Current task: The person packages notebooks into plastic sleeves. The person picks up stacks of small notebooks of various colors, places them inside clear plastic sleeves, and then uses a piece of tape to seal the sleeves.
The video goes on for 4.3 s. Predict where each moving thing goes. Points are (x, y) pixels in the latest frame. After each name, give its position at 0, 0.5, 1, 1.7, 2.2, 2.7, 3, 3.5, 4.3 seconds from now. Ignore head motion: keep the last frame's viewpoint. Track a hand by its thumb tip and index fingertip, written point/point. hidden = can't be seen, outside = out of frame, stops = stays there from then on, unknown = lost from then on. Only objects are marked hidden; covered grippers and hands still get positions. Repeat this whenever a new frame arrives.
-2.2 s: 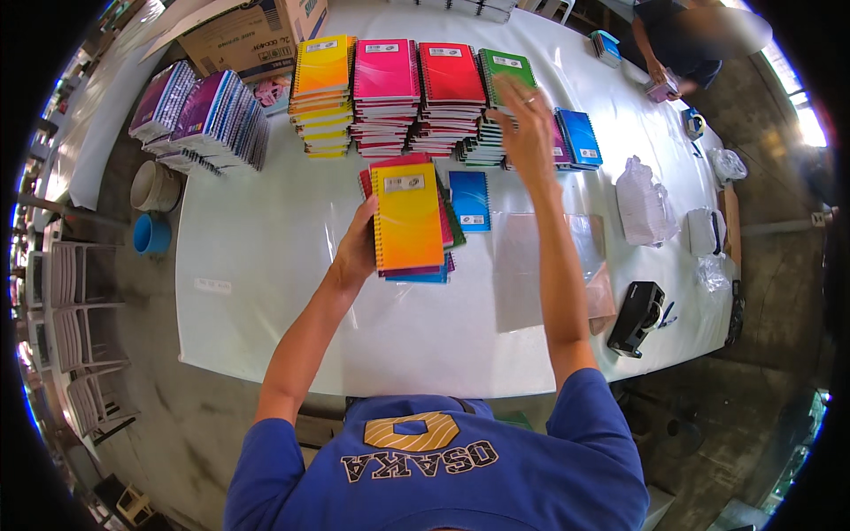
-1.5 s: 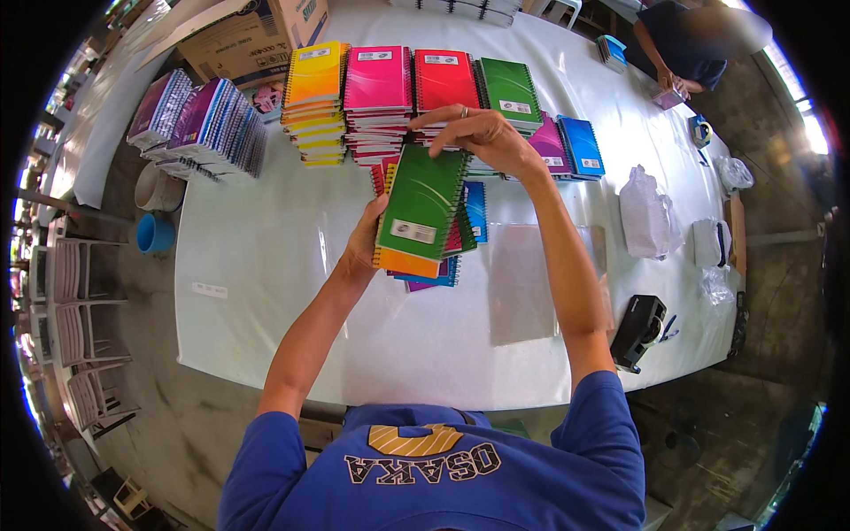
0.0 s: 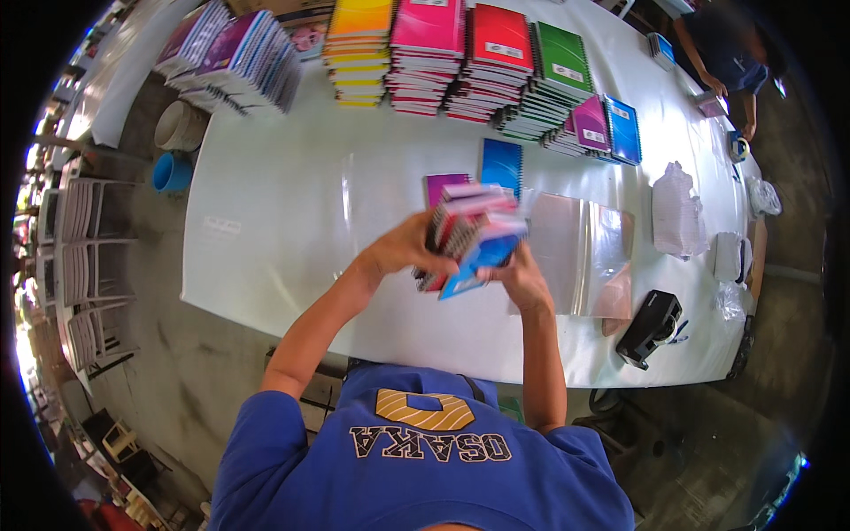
stack of assorted spiral notebooks: (471, 239) (367, 304) (372, 299) (338, 243) (340, 217) stops
clear plastic wrapping sheet: (379, 206) (379, 206) (379, 206) (379, 206) (379, 206) (379, 206) (379, 206) (379, 206) (373, 224)
purple spiral notebook: (446, 189) (446, 189) (446, 189) (446, 189) (446, 189) (446, 189) (455, 200) (508, 237) (508, 237)
left hand: (456, 267)/(468, 201) (386, 310)/(363, 233) (375, 302)/(369, 244) (342, 209)/(345, 191) (346, 189)/(350, 189) (349, 198)/(343, 198) (332, 207)/(323, 190) (322, 211)/(317, 190) (348, 205)/(348, 168)
right hand: (475, 271)/(489, 228) (382, 311)/(404, 260) (390, 304)/(408, 257) (363, 218)/(386, 191) (359, 199)/(377, 191) (366, 208)/(392, 197) (449, 217)/(456, 195) (418, 221)/(420, 215) (428, 257)/(443, 254)

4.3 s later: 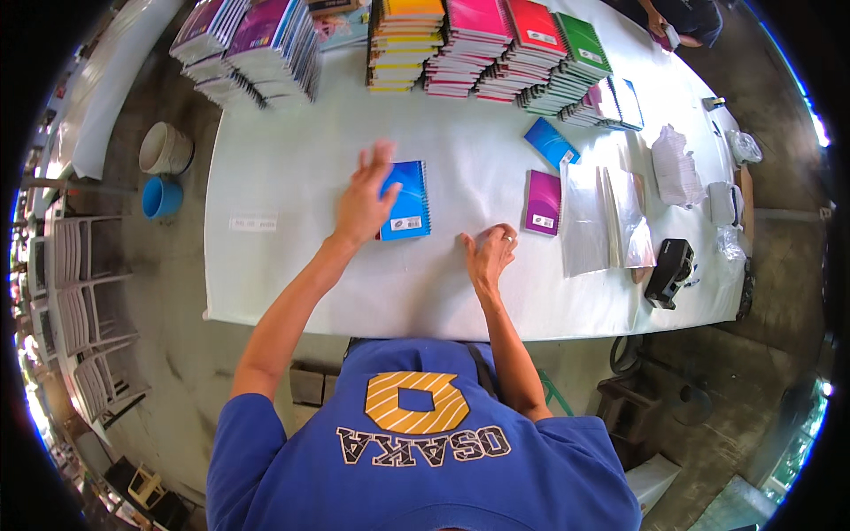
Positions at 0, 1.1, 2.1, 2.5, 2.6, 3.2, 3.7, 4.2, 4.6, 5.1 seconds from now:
clear plastic wrapping sheet: (414, 206) (388, 201) (396, 207) (378, 212) (371, 216) (386, 195) (393, 200) (402, 199) (399, 200) (388, 214)
left hand: (395, 187)/(394, 150) (401, 192)/(360, 176) (353, 210)/(326, 189) (341, 255)/(309, 233) (349, 266)/(318, 242) (379, 213)/(412, 183) (383, 201)/(405, 200) (398, 198)/(421, 194) (391, 197)/(432, 146) (365, 190)/(429, 147)
right hand: (471, 231)/(485, 226) (424, 245)/(418, 234) (411, 223)/(403, 213) (408, 221)/(395, 216) (402, 223)/(393, 218) (387, 222)/(390, 219) (431, 232)/(409, 215) (443, 235)/(401, 219) (436, 233)/(395, 220) (637, 286)/(640, 288)

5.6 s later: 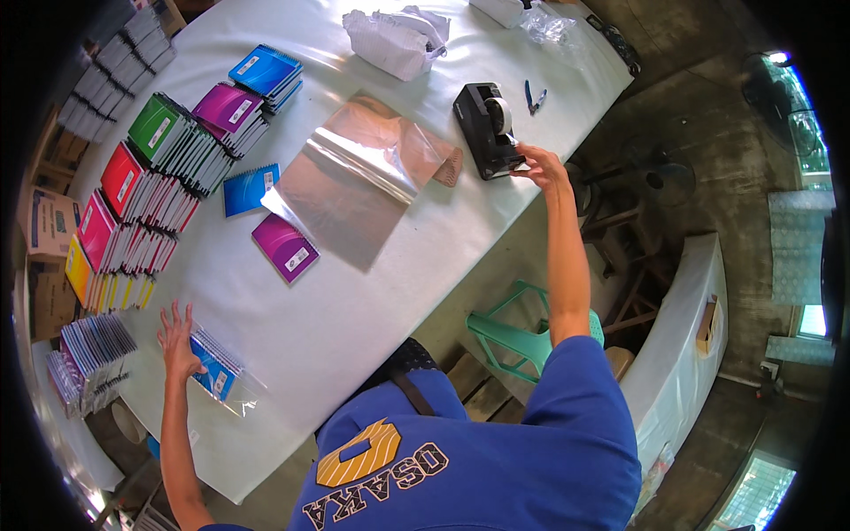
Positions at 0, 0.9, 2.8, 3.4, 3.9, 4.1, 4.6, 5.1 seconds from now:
stack of assorted spiral notebooks: (212, 368) (220, 361) (220, 344) (220, 344) (227, 342) (223, 343) (218, 350) (216, 350)
clear plastic wrapping sheet: (218, 370) (223, 359) (231, 329) (225, 336) (231, 343) (227, 344) (224, 352) (218, 348)
left hand: (203, 376)/(186, 306) (224, 343)/(204, 283) (273, 378)/(245, 365) (246, 383)/(230, 367) (234, 363)/(199, 341) (238, 366)/(198, 348) (228, 377)/(205, 360) (229, 368)/(215, 354)
right hand: (522, 146)/(516, 142) (221, 366)/(226, 352) (278, 374)/(257, 367) (282, 362)/(273, 356) (243, 361)/(221, 305) (247, 357)/(218, 308) (251, 358)/(224, 338) (239, 359)/(223, 344)

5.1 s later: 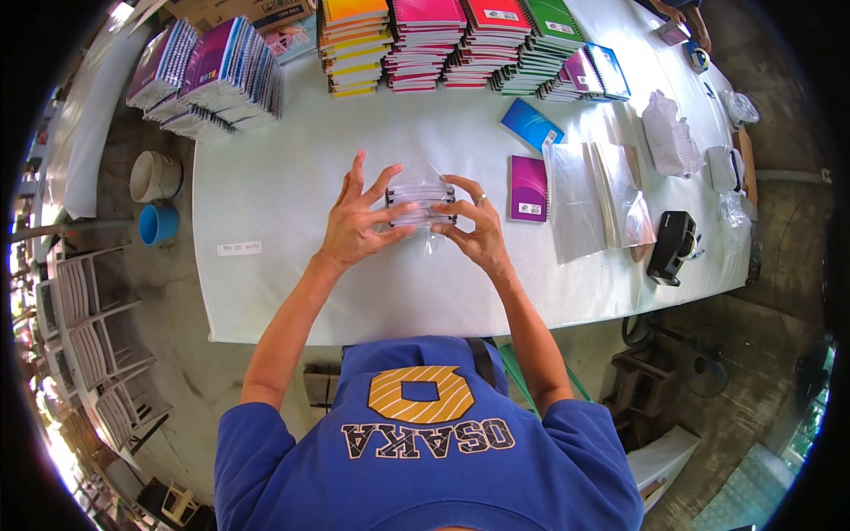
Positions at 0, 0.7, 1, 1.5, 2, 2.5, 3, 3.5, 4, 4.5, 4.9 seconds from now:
stack of assorted spiral notebooks: (421, 206) (422, 207) (423, 213) (426, 209) (424, 215) (421, 215) (430, 214) (428, 215) (449, 211) (439, 215) (431, 221)
clear plastic wrapping sheet: (421, 206) (422, 207) (423, 213) (425, 209) (423, 215) (420, 215) (431, 213) (428, 215) (449, 210) (439, 215) (430, 221)
left hand: (406, 230)/(415, 208) (413, 198)/(420, 177) (410, 223)/(423, 195) (390, 230)/(424, 189) (365, 222)/(404, 184) (386, 224)/(418, 186) (412, 224)/(430, 188) (445, 233)/(472, 172) (406, 233)/(383, 167) (405, 195)/(401, 155) (375, 235)/(374, 202)
right hand: (431, 233)/(436, 209) (435, 201)/(435, 187) (438, 209)/(428, 197) (628, 251)/(631, 244) (671, 273)/(666, 271) (617, 264)/(612, 267) (424, 223)/(423, 241) (398, 247)/(395, 254) (437, 237)/(471, 194) (483, 225)/(487, 235) (466, 255)/(468, 222)

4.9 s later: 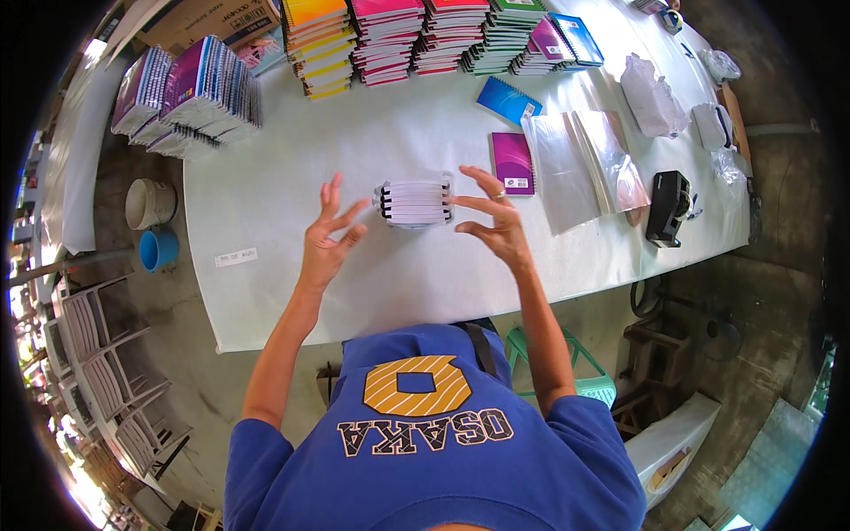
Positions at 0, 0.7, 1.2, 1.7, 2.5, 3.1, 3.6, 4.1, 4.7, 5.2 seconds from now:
stack of assorted spiral notebooks: (416, 203) (417, 203) (418, 199) (417, 200) (419, 206) (412, 205) (414, 205) (422, 204) (427, 202) (381, 220)
clear plastic wrapping sheet: (416, 203) (417, 207) (418, 199) (417, 201) (418, 207) (410, 205) (412, 205) (424, 204) (429, 202) (385, 221)
left hand: (363, 224)/(359, 192) (396, 237)/(407, 206) (407, 219)/(416, 203) (410, 200)/(417, 164) (388, 229)/(420, 191) (359, 218)/(396, 182) (377, 221)/(409, 184) (404, 221)/(425, 187) (427, 211)/(438, 179) (295, 178)/(286, 132)
right hand: (455, 234)/(453, 200) (435, 236)/(430, 205) (425, 221)/(433, 203) (424, 202)/(430, 183) (491, 224)/(466, 201) (673, 240)/(668, 234) (607, 226)/(604, 228) (419, 217)/(447, 228) (421, 229)/(440, 236) (395, 222)/(405, 210)

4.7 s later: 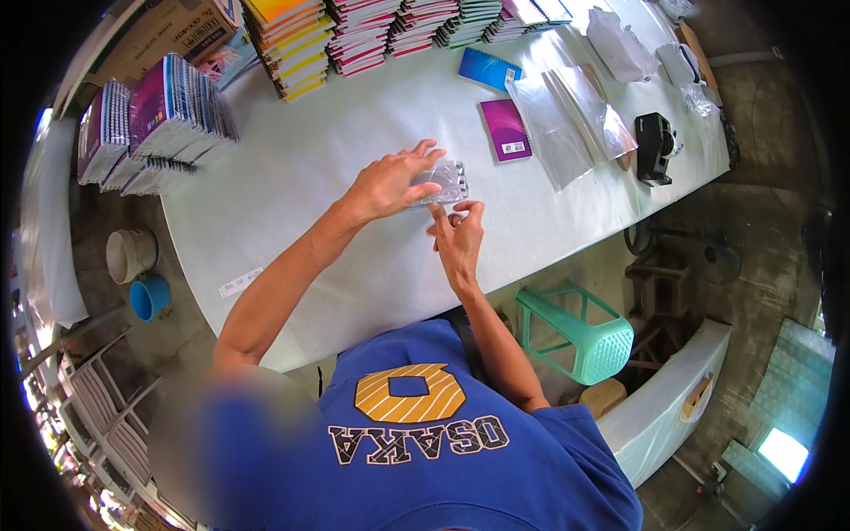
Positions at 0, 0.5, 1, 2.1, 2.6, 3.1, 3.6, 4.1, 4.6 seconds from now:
stack of assorted spiral notebooks: (436, 182) (390, 209) (154, 72) (135, 90) stops
clear plastic wrapping sheet: (436, 182) (393, 210) (158, 72) hidden hidden hidden hidden hidden hidden
purple spiral notebook: hidden hidden hidden outside (523, 44) (499, 52) (513, 54) hidden hidden
green spiral notebook: outside outside outside outside outside outside (491, 68) (423, 62) (433, 63)
red spiral notebook: outside outside outside outside outside outside outside outside (407, 65)
left hand: (438, 191)/(440, 156) (301, 183)/(281, 135) (95, 126)/(107, 114) (511, 68)/(498, 52) (505, 40)/(506, 41) (465, 41)/(485, 51) (436, 46)/(464, 47) (392, 50)/(412, 48) (396, 52)/(402, 54)
right hand: (431, 210)/(452, 213) (407, 208)/(409, 195) (152, 80)/(181, 38) (532, 25)/(522, 10) (547, 13)/outside outside (494, 20)/(489, 22) outside outside

